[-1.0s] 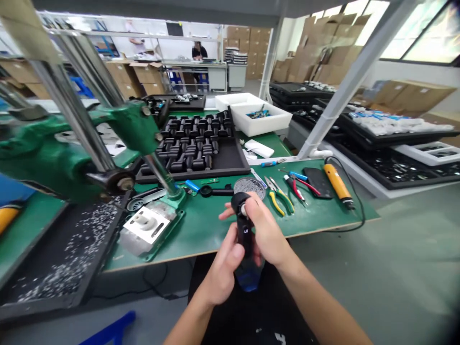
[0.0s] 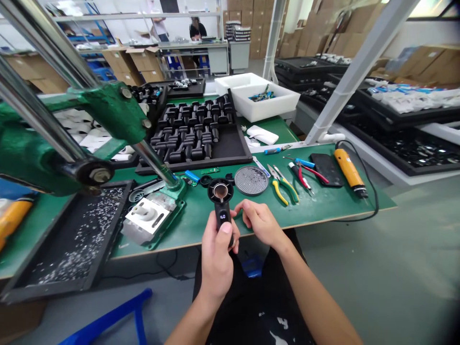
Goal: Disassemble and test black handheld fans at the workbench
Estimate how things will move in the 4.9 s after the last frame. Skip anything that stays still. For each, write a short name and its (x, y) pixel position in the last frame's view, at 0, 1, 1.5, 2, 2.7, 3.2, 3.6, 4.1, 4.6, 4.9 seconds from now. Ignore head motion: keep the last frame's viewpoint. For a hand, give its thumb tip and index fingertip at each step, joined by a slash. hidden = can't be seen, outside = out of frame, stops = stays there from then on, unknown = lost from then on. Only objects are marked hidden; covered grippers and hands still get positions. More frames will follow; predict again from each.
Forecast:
black handheld fan with digital display: (223, 212) (227, 215) (225, 211) (229, 217) (253, 238) (226, 199) (233, 200) stops
left hand: (226, 219)/(236, 216) (228, 223)/(238, 221) (228, 226)/(239, 215) (232, 235)/(246, 224) (247, 248)/(255, 261) (227, 208)/(234, 212) (234, 210)/(236, 216) stops
right hand: (243, 202)/(236, 217) (241, 204)/(235, 217) (240, 204)/(238, 219) (243, 204)/(236, 214) (256, 210)/(249, 208) (248, 194)/(235, 204) (240, 201)/(233, 196) (238, 203)/(232, 199) (239, 203)/(235, 208) (239, 203)/(234, 208)

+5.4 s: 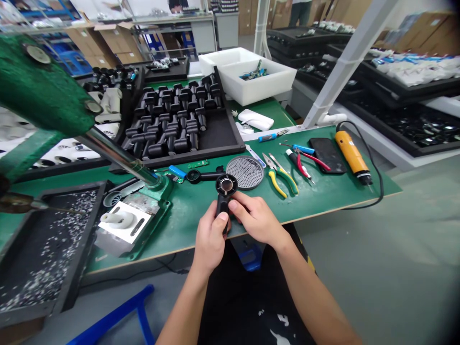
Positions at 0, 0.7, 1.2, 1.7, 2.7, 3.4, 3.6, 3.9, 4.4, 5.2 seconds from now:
black handheld fan with digital display: (224, 200) (242, 205) (225, 201) (226, 200) (223, 199) stops
left hand: (225, 210)/(228, 219) (242, 216)/(237, 226) (226, 211)/(230, 215) stops
right hand: (229, 203)/(225, 207) (251, 189)/(239, 186) (256, 187)/(234, 183) (248, 191)/(232, 185) (240, 195)/(227, 190) (235, 199)/(223, 200) stops

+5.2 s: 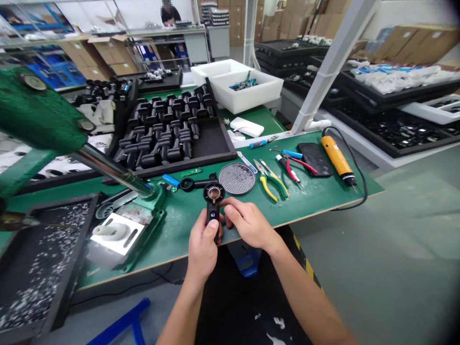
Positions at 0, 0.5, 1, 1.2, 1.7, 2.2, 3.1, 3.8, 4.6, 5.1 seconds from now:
black handheld fan with digital display: (213, 208) (213, 208) (213, 209) (213, 209) (213, 209) (212, 210) (210, 210) (210, 209) (228, 213) (230, 214)
left hand: (215, 217)/(221, 220) (215, 217)/(221, 219) (215, 218)/(221, 220) (215, 217)/(221, 220) (215, 217)/(221, 220) (214, 217)/(220, 219) (213, 218)/(219, 219) (213, 217)/(219, 219) (229, 222)/(230, 226) (232, 224)/(230, 228)
right hand: (225, 208)/(217, 210) (225, 207)/(216, 210) (225, 208)/(216, 211) (225, 208)/(216, 211) (224, 208)/(216, 212) (224, 208)/(215, 211) (224, 208)/(215, 212) (224, 208)/(215, 212) (243, 197)/(231, 182) (249, 191)/(228, 189)

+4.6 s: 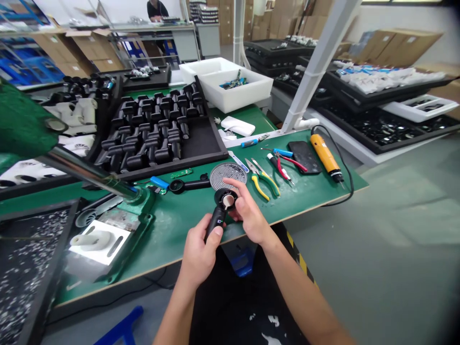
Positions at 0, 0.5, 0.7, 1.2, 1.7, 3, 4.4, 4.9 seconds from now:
right hand: (234, 198)/(222, 183) (240, 192)/(219, 190) (233, 196)/(220, 190) (242, 191)/(220, 190) (232, 194)/(220, 192) (234, 193)/(220, 193) stops

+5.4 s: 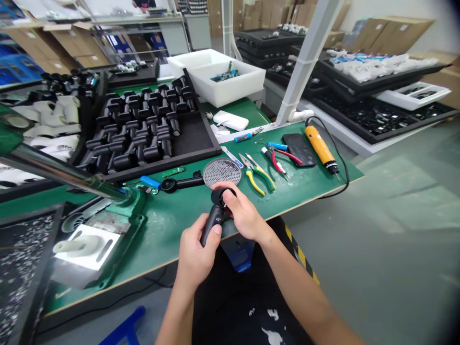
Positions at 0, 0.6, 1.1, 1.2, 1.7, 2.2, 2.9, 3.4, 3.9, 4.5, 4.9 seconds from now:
black handheld fan with digital display: (216, 214) (216, 214) (216, 213) (216, 213) (216, 213) (215, 214) (216, 214) (215, 213) (216, 213) (217, 215) (195, 208)
left hand: (219, 223)/(219, 228) (220, 223)/(219, 228) (219, 224)/(218, 229) (220, 224)/(218, 229) (220, 223)/(218, 229) (219, 224)/(218, 228) (219, 224)/(218, 229) (213, 222)/(218, 229) (215, 222)/(217, 231) (218, 224)/(220, 228) (199, 218)/(206, 216)
right hand: (224, 191)/(212, 190) (224, 191)/(212, 190) (233, 186)/(212, 190) (227, 189)/(212, 190) (225, 190)/(212, 190) (223, 191)/(212, 190) (223, 191)/(212, 190) (235, 187)/(211, 185) (231, 189)/(212, 189) (232, 188)/(212, 190) (230, 186)/(222, 199)

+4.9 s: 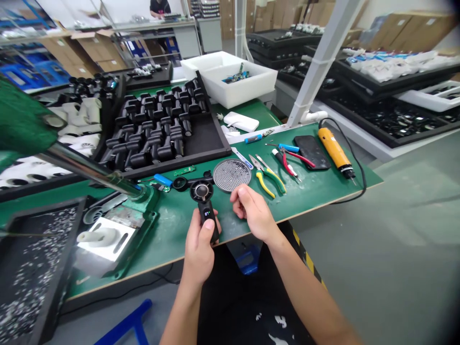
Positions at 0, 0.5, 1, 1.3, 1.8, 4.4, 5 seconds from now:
black handheld fan with digital display: (206, 207) (224, 212) (226, 214) (226, 214) (216, 208) hidden hidden
left hand: (210, 217)/(216, 215) (226, 223)/(227, 225) (229, 224)/(227, 230) (229, 224)/(228, 229) (216, 217)/(221, 221) unknown
right hand: (241, 187)/(232, 199) (239, 189)/(226, 181) (235, 192)/(223, 191) (236, 192)/(223, 191) (246, 189)/(225, 177) unknown

